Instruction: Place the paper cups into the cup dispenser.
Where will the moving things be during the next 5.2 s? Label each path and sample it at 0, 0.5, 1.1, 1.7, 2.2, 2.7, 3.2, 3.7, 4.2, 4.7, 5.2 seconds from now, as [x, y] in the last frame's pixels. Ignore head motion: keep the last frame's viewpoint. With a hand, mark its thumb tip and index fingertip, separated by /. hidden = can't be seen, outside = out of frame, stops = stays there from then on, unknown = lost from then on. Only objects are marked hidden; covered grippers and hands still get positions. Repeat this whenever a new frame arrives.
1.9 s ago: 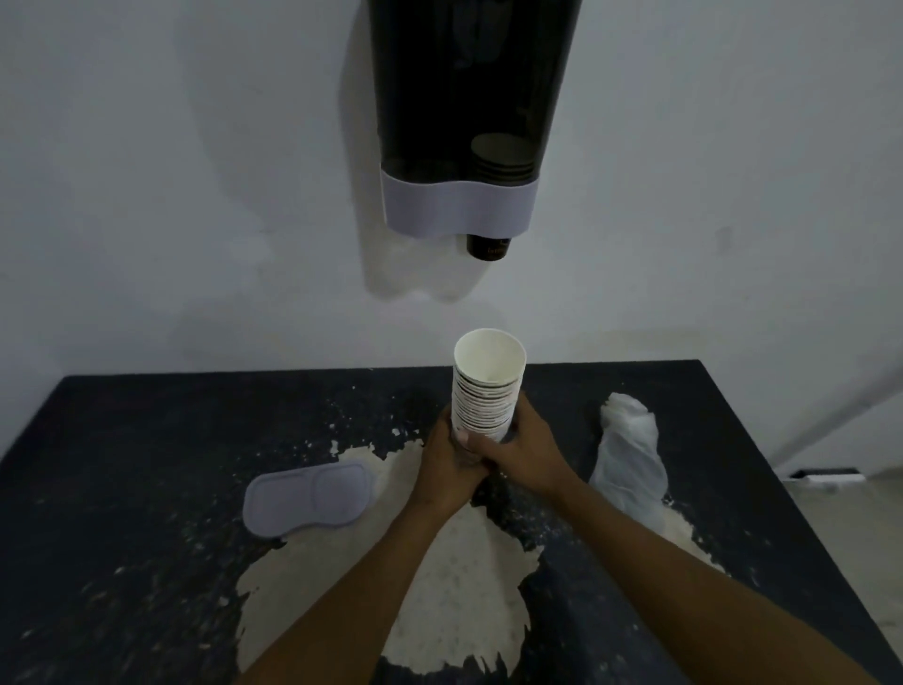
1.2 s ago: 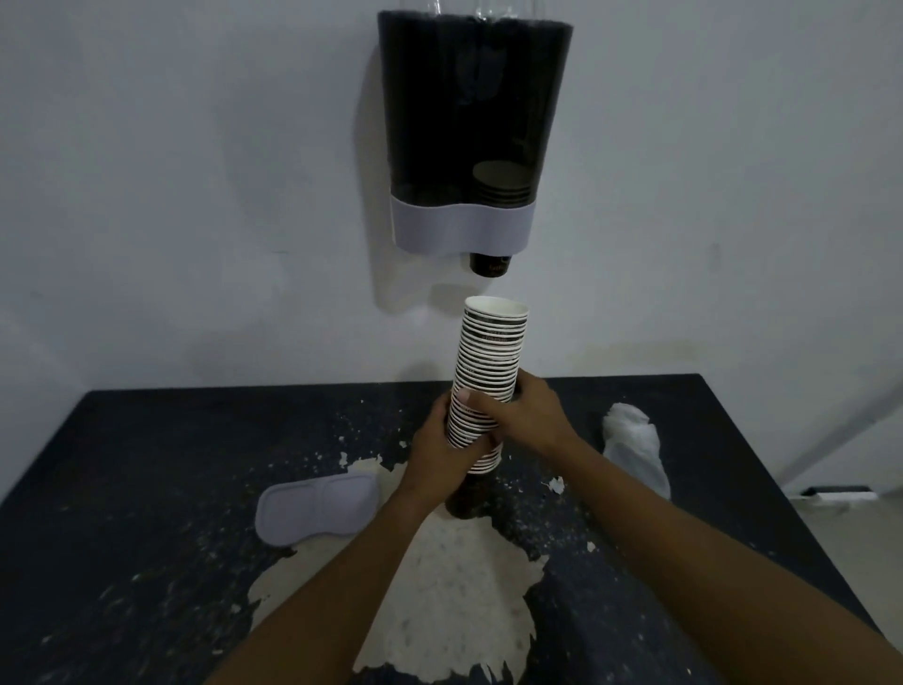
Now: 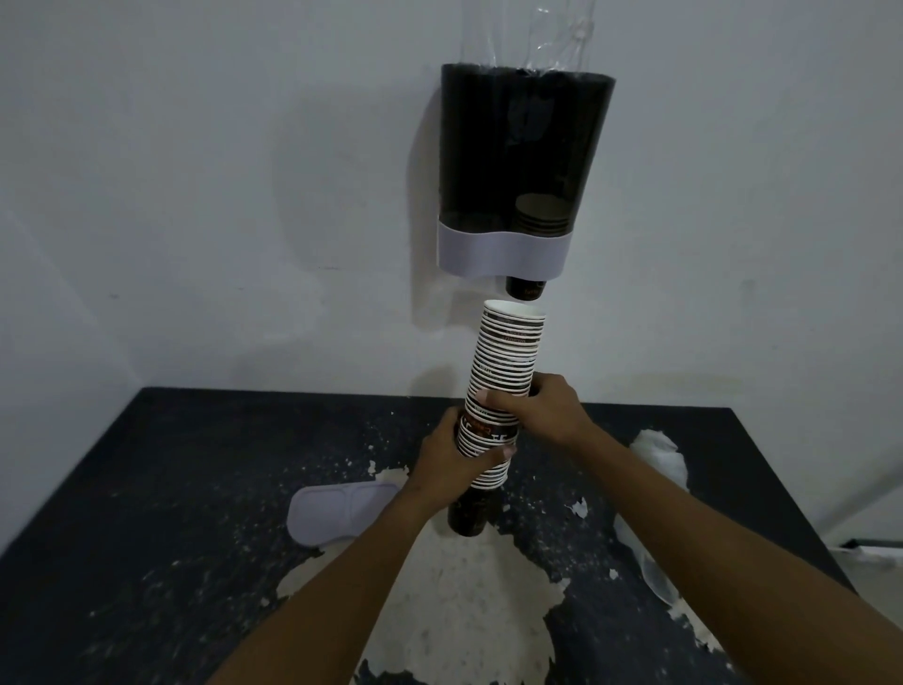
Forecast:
tall stack of paper cups: [504, 367] [504, 366] [509, 368] [518, 366] [504, 377] [532, 308] [544, 29] outside outside [489, 15] [490, 57]
short stack of paper cups: [476, 490] [478, 484] [473, 485] [481, 466] [486, 480] [486, 466] stops
left hand: [517, 445]/[474, 406] [520, 445]/[475, 389] [519, 450]/[474, 389] [520, 442]/[478, 386] [414, 418]/[399, 421] [528, 380]/[497, 319] [549, 84]/[504, 9] outside outside [504, 42]/outside [495, 52]/outside
right hand: [480, 391]/[497, 372] [481, 391]/[499, 370] [486, 398]/[501, 372] [497, 391]/[509, 362] [484, 411]/[497, 369] [510, 335]/[525, 301] [518, 48]/[530, 4] outside outside [478, 23]/outside [493, 46]/outside

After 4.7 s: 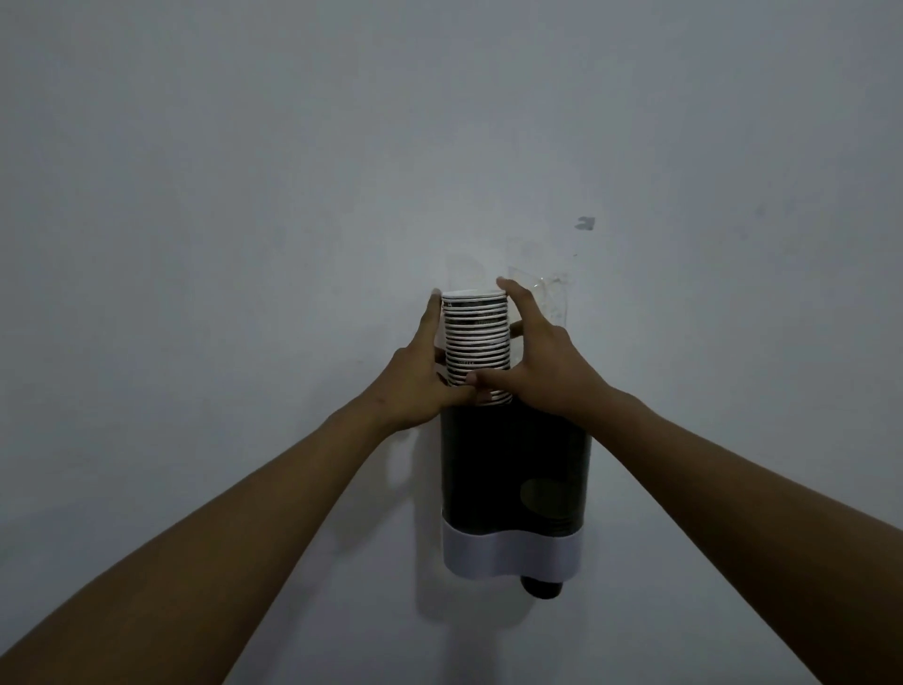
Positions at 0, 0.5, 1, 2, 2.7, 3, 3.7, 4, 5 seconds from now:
tall stack of paper cups: [477, 349] [481, 372] [478, 454] [477, 485] stops
short stack of paper cups: outside outside outside outside outside outside outside [531, 651] [568, 321]
left hand: [490, 385]/[441, 287] [483, 390]/[458, 323] [478, 391]/[451, 380] [506, 543]/[503, 550] outside outside outside/[504, 680] [527, 574]/[519, 544] [572, 298]/[540, 257]
right hand: [467, 375]/[497, 279] [481, 384]/[498, 327] [492, 395]/[499, 373] [514, 535]/[514, 541] outside outside outside/[522, 682] [523, 627]/[531, 539] [558, 325]/[582, 255]

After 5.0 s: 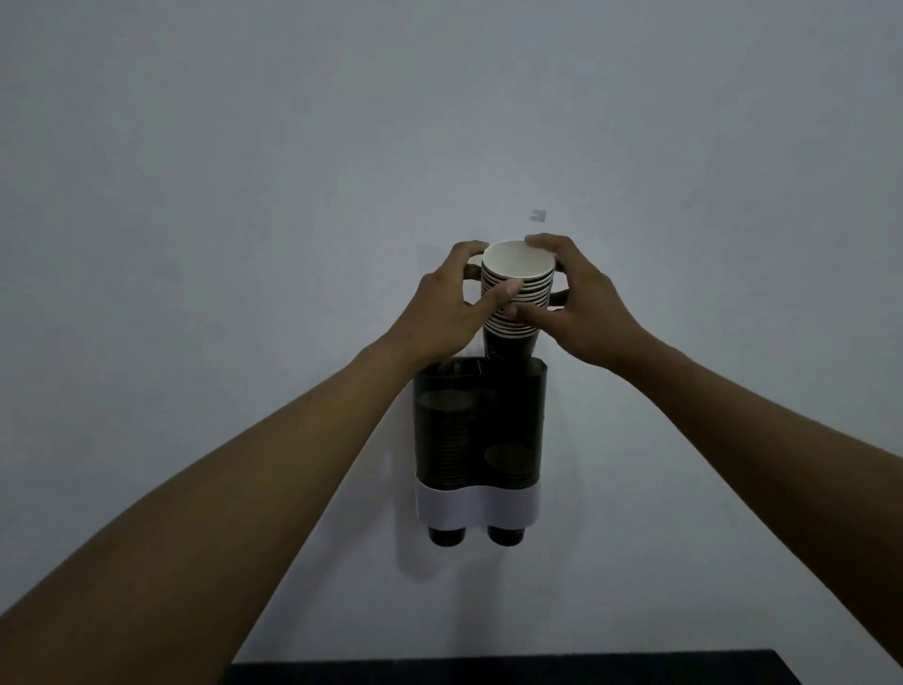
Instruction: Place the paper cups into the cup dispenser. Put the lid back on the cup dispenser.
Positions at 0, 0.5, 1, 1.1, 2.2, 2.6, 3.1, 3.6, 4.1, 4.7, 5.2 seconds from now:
short stack of paper cups: [515, 299] [509, 353] [509, 394] [513, 426] stops
left hand: [516, 279]/[492, 245] [506, 333]/[489, 318] [501, 362]/[493, 368] [499, 361]/[493, 371] [452, 566]/[448, 576] [438, 586]/[428, 574] [458, 543]/[431, 508] [464, 534]/[438, 498] [471, 536]/[430, 509] [470, 537]/[432, 504] [464, 550]/[434, 525]
right hand: [506, 303]/[527, 243] [503, 348]/[517, 342] [513, 362]/[528, 386] [517, 362]/[518, 379] [508, 545]/[510, 557] [526, 571]/[536, 541] [502, 552]/[521, 515] [490, 535]/[503, 519] [491, 534]/[502, 519] [492, 535]/[506, 517] [491, 546]/[519, 518]

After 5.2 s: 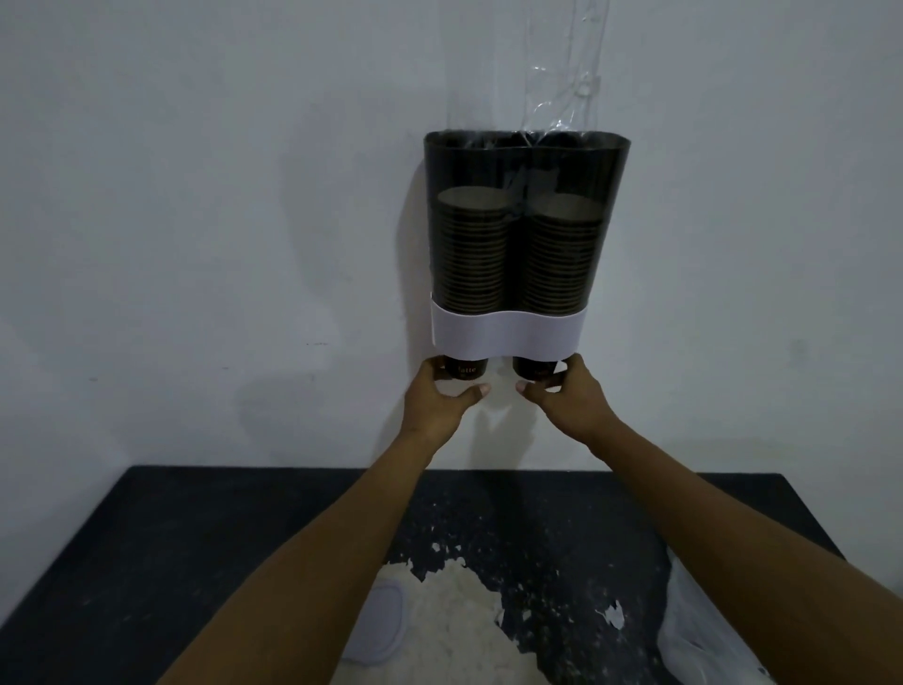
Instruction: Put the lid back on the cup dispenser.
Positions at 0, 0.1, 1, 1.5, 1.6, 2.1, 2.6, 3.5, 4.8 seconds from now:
lavender dispenser lid: [375, 621] [375, 621] [375, 621] [345, 621] [347, 616] [408, 476] [528, 104] [529, 133] [525, 137]
left hand: [487, 382]/[453, 356] [473, 395]/[443, 375] [273, 628]/[271, 635] [293, 619]/[281, 598] [285, 608]/[283, 592] [326, 448]/[319, 440] [395, 78]/[394, 58] [513, 138]/[488, 111] [520, 142]/[493, 120]
right hand: [518, 379]/[551, 352] [518, 396]/[552, 371] [373, 593]/[372, 597] [390, 612]/[406, 578] [408, 605]/[411, 577] [493, 448]/[489, 426] [623, 117]/[637, 75] [545, 180]/[574, 125] [556, 146]/[547, 124]

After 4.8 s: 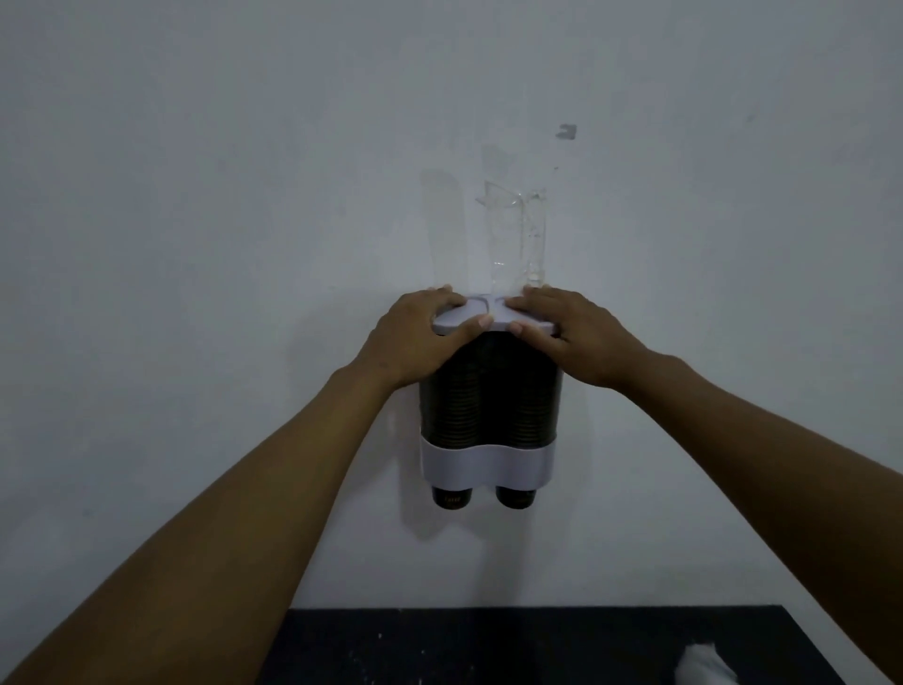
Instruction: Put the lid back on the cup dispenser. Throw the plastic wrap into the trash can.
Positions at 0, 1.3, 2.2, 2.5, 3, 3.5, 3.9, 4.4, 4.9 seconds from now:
clear plastic wrap: [703, 667] [703, 667] outside outside outside outside outside hidden hidden
left hand: [486, 320]/[467, 299] outside outside outside [532, 679]/[529, 678] outside outside unknown
right hand: [513, 323]/[507, 302] outside outside outside [565, 672]/[546, 652] outside outside unknown

